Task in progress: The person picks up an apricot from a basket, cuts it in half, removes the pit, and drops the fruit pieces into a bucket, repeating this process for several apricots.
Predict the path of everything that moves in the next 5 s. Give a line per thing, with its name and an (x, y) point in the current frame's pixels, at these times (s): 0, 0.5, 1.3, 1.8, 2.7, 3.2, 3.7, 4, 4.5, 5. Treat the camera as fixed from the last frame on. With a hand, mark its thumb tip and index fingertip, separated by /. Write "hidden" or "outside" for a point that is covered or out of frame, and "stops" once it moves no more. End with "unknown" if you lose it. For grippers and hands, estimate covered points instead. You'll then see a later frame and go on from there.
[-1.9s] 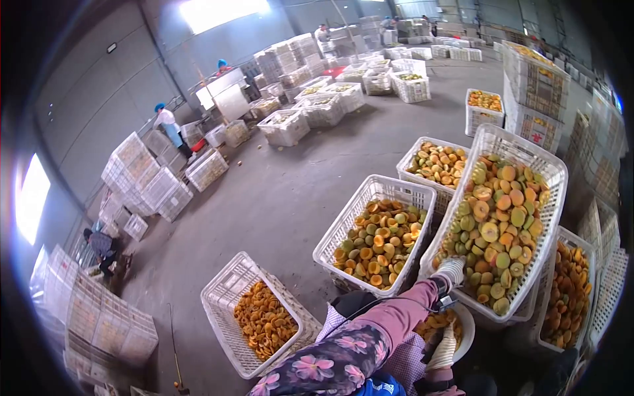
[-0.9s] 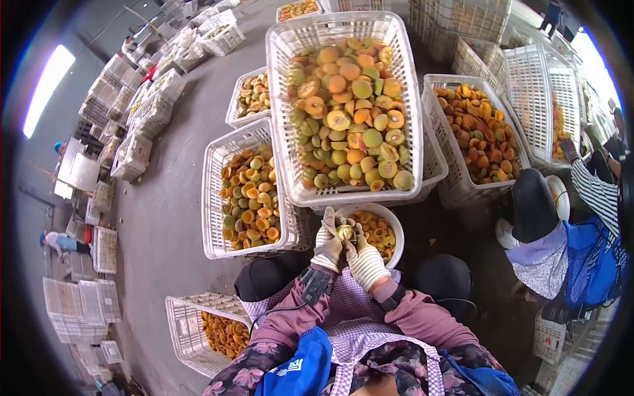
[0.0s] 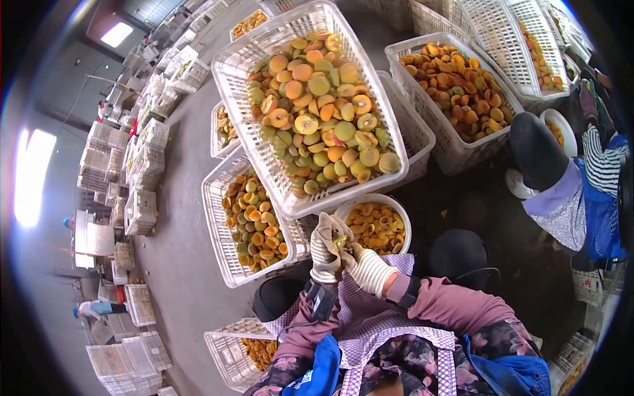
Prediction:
small metal pitting knife: (346, 249) (347, 250) (351, 239) (373, 235) (353, 203) (336, 174) (328, 166) (323, 195) (327, 217) (330, 220)
yellow-green apricot half: hidden hidden hidden hidden (313, 174) (310, 179) (306, 185) (304, 200) (313, 210) (320, 215)
left hand: (324, 220)/(340, 231) (330, 221)/(345, 235) (319, 183)/(310, 176) (306, 176)/(302, 175) (314, 178)/(315, 181) (319, 174)/(327, 174) (306, 188)/(302, 178) (294, 196)/(298, 188) (289, 200)/(312, 199) (301, 209)/(317, 206)
right hand: (342, 254)/(346, 250) (341, 256)/(342, 254) (349, 241)/(347, 255) (363, 237)/(365, 243) (369, 206)/(366, 213) (326, 173)/(309, 181) (326, 165)/(330, 161) (317, 199)/(320, 191) (324, 225)/(335, 217) (325, 227)/(337, 218)

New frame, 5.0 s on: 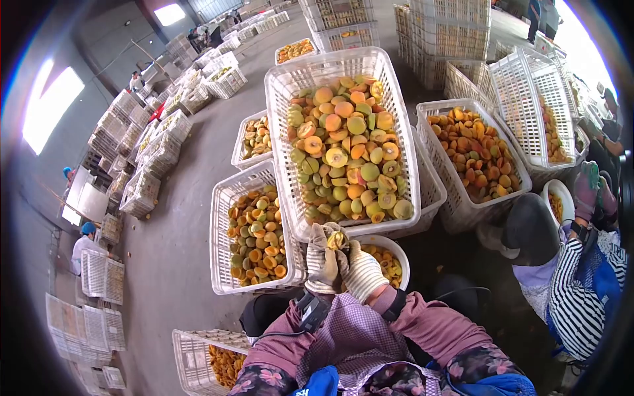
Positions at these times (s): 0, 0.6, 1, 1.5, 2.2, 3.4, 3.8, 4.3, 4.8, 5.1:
small metal pitting knife: (344, 247) (330, 296) (317, 297) (363, 268) (354, 259) (340, 281) (343, 281) (347, 292) (355, 279) (360, 271)
yellow-green apricot half: (337, 240) (323, 287) (293, 263) hidden hidden hidden hidden hidden hidden hidden
yellow-green apricot half: hidden hidden hidden hidden (349, 260) (330, 275) (339, 276) (336, 278) (339, 295) hidden
left hand: (321, 231)/(336, 231) (317, 270)/(330, 274) (289, 266)/(295, 261) (333, 214)/(331, 208) (342, 254)/(340, 242) (311, 261)/(330, 265) (322, 266)/(340, 267) (337, 270)/(338, 267) (332, 285)/(344, 277) (315, 218)/(309, 217)
right hand: (339, 253)/(350, 247) (320, 295)/(323, 299) (319, 306)/(327, 303) (361, 287)/(367, 281) (349, 269)/(356, 258) (337, 287)/(343, 280) (339, 293)/(344, 283) (339, 308)/(334, 298) (335, 311)/(338, 319) (352, 269)/(351, 286)

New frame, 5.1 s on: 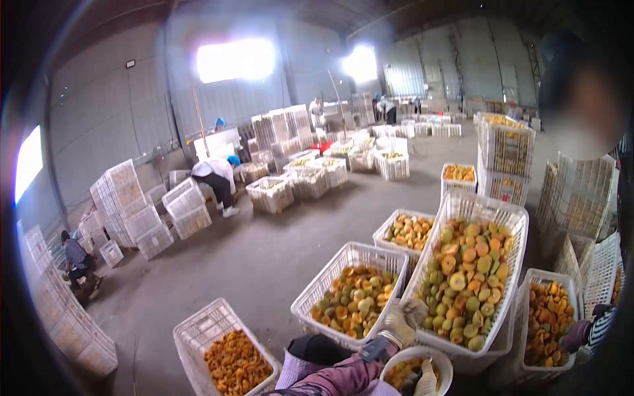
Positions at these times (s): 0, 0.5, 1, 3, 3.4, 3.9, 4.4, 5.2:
small metal pitting knife: (428, 362) (431, 351) (442, 353) hidden hidden (435, 357) (433, 355) (427, 361)
yellow apricot half: hidden hidden hidden (419, 295) (436, 321) (404, 216) (401, 196) (427, 351)
left hand: (424, 311)/(418, 309) (422, 324)/(420, 316) (421, 320)/(426, 317) (416, 291)/(419, 286) (431, 311)/(436, 317) (399, 203)/(405, 208) (385, 182)/(398, 190) (425, 336)/(432, 346)
right hand: (424, 358)/(413, 369) (428, 351)/(420, 360) (438, 354)/(427, 359) (412, 357)/(406, 355) (428, 365)/(423, 365) (432, 358)/(423, 363) (428, 367)/(423, 362) (421, 361)/(425, 362)

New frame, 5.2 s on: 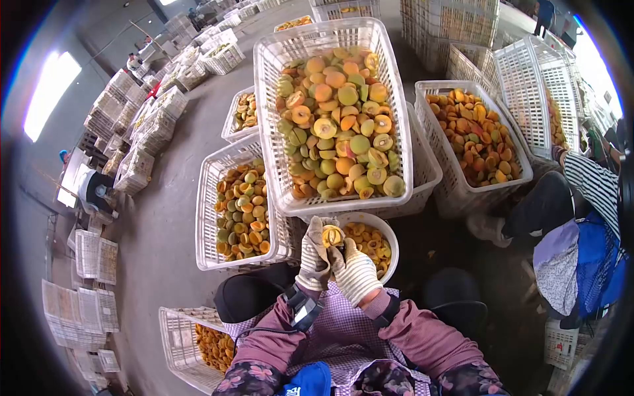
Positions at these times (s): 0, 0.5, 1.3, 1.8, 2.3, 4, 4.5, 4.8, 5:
small metal pitting knife: (342, 245) (332, 250) (334, 258) (325, 274) (356, 243) (339, 262) (346, 240) (355, 241) (355, 232)
yellow apricot half: (332, 236) (323, 243) (334, 251) (335, 268) hidden hidden hidden hidden hidden
left hand: (314, 221)/(333, 225) (306, 225)/(325, 233) (317, 231)/(332, 241) (340, 261)/(350, 252) (315, 175)/(316, 167) (282, 209)/(296, 198) (345, 186)/(338, 177) (343, 190)/(337, 183) (336, 194)/(338, 188)
right hand: (333, 250)/(342, 245) (324, 257)/(335, 251) (324, 267)/(329, 263) (320, 277)/(318, 272) (352, 244)/(343, 261) (332, 265)/(327, 283) (347, 237)/(333, 251) (356, 237)/(334, 258) (349, 229)/(338, 237)

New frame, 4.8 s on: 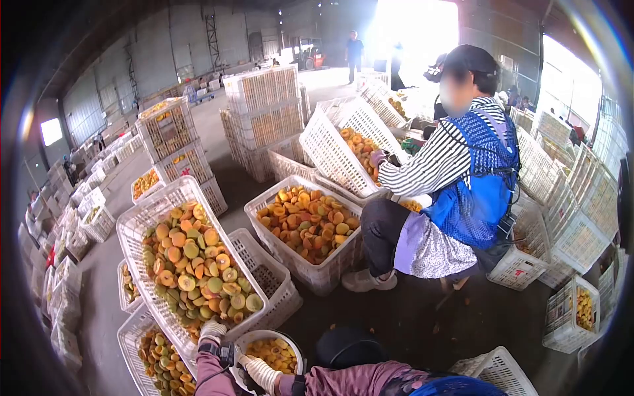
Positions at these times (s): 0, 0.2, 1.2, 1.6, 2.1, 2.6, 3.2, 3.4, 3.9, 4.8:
small metal pitting knife: (241, 353) (240, 348) (235, 367) (234, 383) (241, 350) (243, 340) (234, 357) (233, 361) (229, 369) (236, 384)
yellow-orange apricot half: hidden (221, 330) (221, 364) (225, 377) hidden hidden hidden hidden hidden hidden
orange apricot half: hidden hidden hidden hidden hidden (214, 318) (225, 356) (223, 359) (218, 363) (229, 377)
left hand: (225, 323)/(219, 319) (218, 328)/(218, 323) (204, 358)/(218, 357) (206, 361)/(222, 369) (227, 307)/(222, 296) (215, 321)/(207, 312) (211, 357)/(217, 349) (208, 358)/(214, 352) (200, 359)/(212, 358) (218, 364)/(230, 372)
right hand: (239, 351)/(236, 371) (235, 348)/(231, 357) (232, 374)/(237, 364) (227, 382)/(234, 387) (241, 352)/(245, 366) (240, 347)/(239, 350) (230, 367)/(237, 356) (230, 368)/(237, 356) (230, 373)/(235, 362) (230, 390)/(234, 394)

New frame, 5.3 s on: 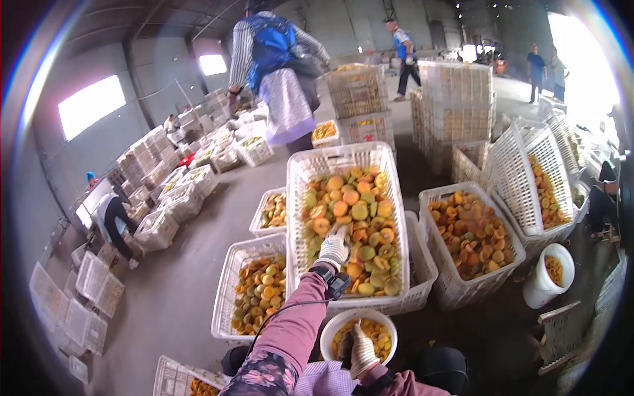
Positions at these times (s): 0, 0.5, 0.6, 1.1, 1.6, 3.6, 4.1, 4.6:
small metal pitting knife: (359, 323) (364, 316) (361, 315) (345, 329) (342, 338) (352, 324) (352, 321) (346, 325)
pale yellow apricot half: (347, 262) (354, 286) (351, 302) (340, 321) (339, 325) hidden hidden hidden
green-orange apricot half: hidden hidden hidden hidden hidden hidden (335, 306) (329, 321)
left hand: (345, 242)/(345, 230) (353, 284)/(351, 274) (339, 294)/(346, 288) (324, 313)/(337, 310) (333, 318)/(336, 317) (335, 281)/(332, 273) (323, 288)/(330, 295) (319, 311)/(331, 313)
right hand: (356, 324)/(347, 335) (360, 321)/(351, 326) (358, 319)/(350, 320) (341, 332)/(345, 328) (336, 339)/(336, 339) (350, 327)/(344, 339) (349, 326)/(344, 336) (340, 331)/(338, 329)

